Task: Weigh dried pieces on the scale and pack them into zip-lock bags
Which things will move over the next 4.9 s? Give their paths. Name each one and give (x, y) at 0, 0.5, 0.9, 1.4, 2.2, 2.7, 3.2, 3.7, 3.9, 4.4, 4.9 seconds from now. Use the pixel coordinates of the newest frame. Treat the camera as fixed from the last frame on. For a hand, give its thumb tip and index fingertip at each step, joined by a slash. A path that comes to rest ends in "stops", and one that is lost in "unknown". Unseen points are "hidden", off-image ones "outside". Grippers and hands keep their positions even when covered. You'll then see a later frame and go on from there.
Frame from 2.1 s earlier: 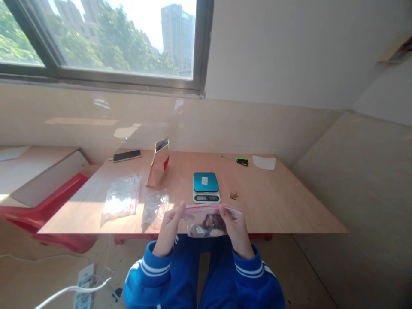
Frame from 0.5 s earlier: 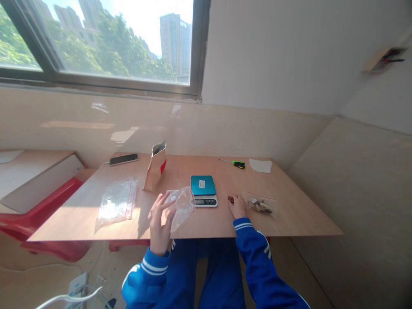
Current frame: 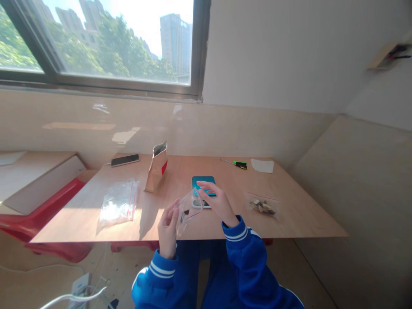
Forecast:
clear zip-lock bag with white label: (189, 212) (161, 207) (164, 210) (150, 208) (142, 206) stops
brown paper pouch with red label: (156, 169) (156, 169) (156, 169) (156, 169) (166, 164) (167, 178) stops
left hand: (177, 209)/(177, 201) (156, 209)/(156, 200) (167, 211)/(172, 206) (161, 207)/(158, 199) (163, 159)/(165, 155) (170, 171)/(172, 166) (175, 177)/(179, 171) (169, 174)/(171, 169) (168, 174)/(170, 169) (171, 175)/(174, 171) (171, 177)/(173, 172)
right hand: (201, 189)/(198, 183) (171, 193)/(166, 199) (160, 218)/(156, 216) (205, 181)/(206, 180) (201, 182)/(194, 179) (177, 179)/(179, 184) (170, 179)/(170, 175) (200, 176)/(199, 166) (209, 177)/(209, 170) (190, 178)/(183, 179) (179, 179)/(176, 179)

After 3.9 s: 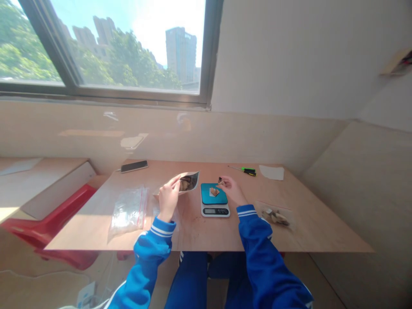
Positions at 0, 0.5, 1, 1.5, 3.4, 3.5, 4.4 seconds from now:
left hand: (179, 182)/(181, 177) (183, 184)/(185, 179) (182, 186)/(184, 180) (174, 178)/(175, 173) (177, 196)/(179, 190) (176, 196)/(178, 189) (168, 183)/(169, 178)
right hand: (219, 186)/(219, 178) (201, 187)/(195, 188) (190, 188)/(187, 187) (208, 194)/(208, 193) (185, 197)/(181, 197) unknown

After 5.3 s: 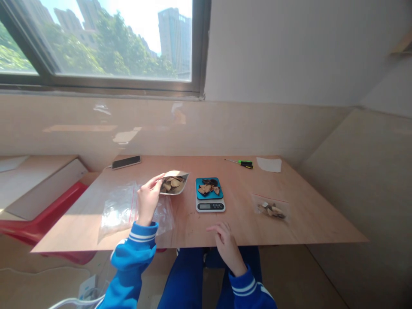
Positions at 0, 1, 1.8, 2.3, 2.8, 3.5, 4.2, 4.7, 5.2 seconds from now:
clear zip-lock bag with white label: (162, 218) (162, 218) (161, 217) (187, 193) (193, 202) (193, 205) (193, 204) (188, 205) (188, 205)
brown paper pouch with red label: (169, 184) (160, 173) stops
bunch of brown dried slices: (209, 188) (209, 188) (209, 188) (207, 187) (208, 187) (208, 187) (198, 196) (206, 184) (208, 187)
left hand: (161, 180)/(163, 175) (143, 167)/(132, 160) (168, 222)/(169, 222) (181, 198)/(181, 196) (189, 204)/(187, 201) (187, 205)/(185, 203) (188, 206)/(185, 202) (185, 206)/(182, 203) (183, 207)/(180, 206)
right hand: (219, 236)/(206, 233) (194, 234)/(186, 230) (191, 220)/(185, 218) (211, 191)/(212, 178) (213, 189)/(213, 179) (218, 186)/(211, 181) (200, 187)/(190, 187) (202, 185)/(200, 175) (204, 189)/(204, 180)

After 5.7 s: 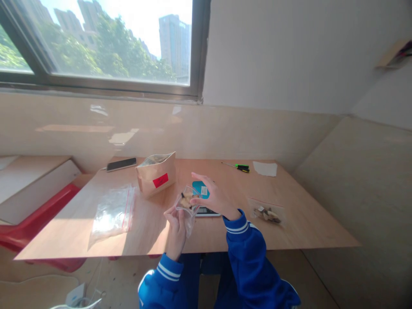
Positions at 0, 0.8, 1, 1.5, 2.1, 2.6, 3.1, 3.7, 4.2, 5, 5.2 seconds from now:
clear zip-lock bag with white label: (186, 209) (196, 212) (195, 221) (190, 229) (194, 234) (195, 234) (191, 230) (192, 231) (193, 234) stops
bunch of brown dried slices: (189, 202) (195, 216) (193, 226) (188, 235) (193, 240) (194, 239) (190, 235) (191, 237) (193, 241) stops
left hand: (181, 211)/(178, 208) (180, 214)/(175, 204) (178, 212)/(180, 212) (167, 213)/(170, 215) (166, 219)/(169, 221) (163, 219)/(169, 224) (170, 217)/(172, 220) (170, 216)/(171, 219) (173, 217)/(172, 219) (180, 222)/(180, 222) (182, 222)/(181, 222)
right hand: (192, 197)/(193, 173) (213, 210)/(209, 209) (212, 213)/(210, 217) (216, 218)/(213, 217) (225, 219)/(217, 221) (226, 219)/(218, 221) (212, 217)/(206, 217) (216, 221)/(211, 218) (215, 222)/(212, 225) (212, 219)/(207, 221) (214, 219)/(210, 219)

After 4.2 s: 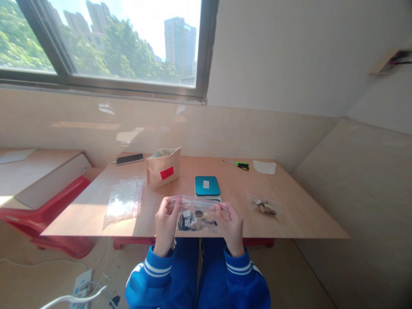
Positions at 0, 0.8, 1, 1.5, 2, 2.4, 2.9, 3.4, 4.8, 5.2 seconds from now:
left hand: (181, 200)/(179, 203) (187, 204)/(186, 205) (188, 204)/(187, 205) (193, 206)/(191, 204) (193, 206)/(192, 206) (191, 205)/(191, 205) (197, 210)/(197, 209) (196, 208)/(194, 209) (200, 214)/(201, 214) (199, 213)/(200, 213)
right hand: (216, 206)/(214, 209) (214, 203)/(209, 206) (215, 203)/(212, 204) (213, 203)/(210, 202) (213, 205)/(210, 203) (213, 205)/(212, 206) (210, 208)/(207, 208) (210, 208)/(208, 209) (208, 211)/(208, 212) (205, 211)/(206, 214)

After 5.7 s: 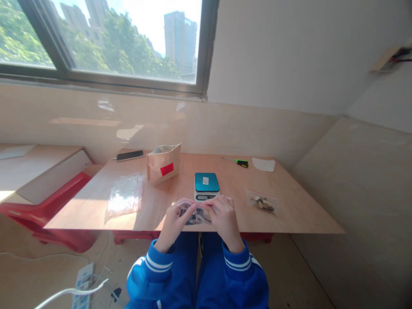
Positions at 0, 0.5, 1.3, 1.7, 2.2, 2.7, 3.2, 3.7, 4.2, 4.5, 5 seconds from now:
clear zip-lock bag with white label: (198, 213) (193, 213) (246, 207) (257, 204) (246, 184) stops
brown paper pouch with red label: (164, 165) (164, 165) (164, 165) (164, 165) (164, 165) (168, 167) (173, 177) stops
bunch of brown dried slices: (197, 216) (192, 217) (246, 211) (255, 206) (245, 187) stops
small handful of tan dried slices: hidden hidden hidden hidden hidden hidden hidden hidden hidden (183, 187) (208, 179)
left hand: (197, 206)/(199, 208) (183, 200)/(185, 205) (208, 200)/(217, 206) (194, 199)/(201, 205) (168, 187)/(172, 187) (165, 156)/(165, 156) (173, 184)/(174, 177) (177, 191)/(179, 184) (174, 189)/(176, 182) (170, 181)/(173, 177) (166, 177)/(168, 175)
right hand: (204, 203)/(203, 207) (209, 203)/(204, 209) (258, 191)/(253, 193) (257, 202)/(269, 199) (243, 181)/(253, 177) (193, 177)/(186, 171) (176, 189)/(176, 184) (175, 186)/(172, 181) (179, 194)/(173, 188) (182, 191)/(176, 180) (205, 182)/(204, 172)

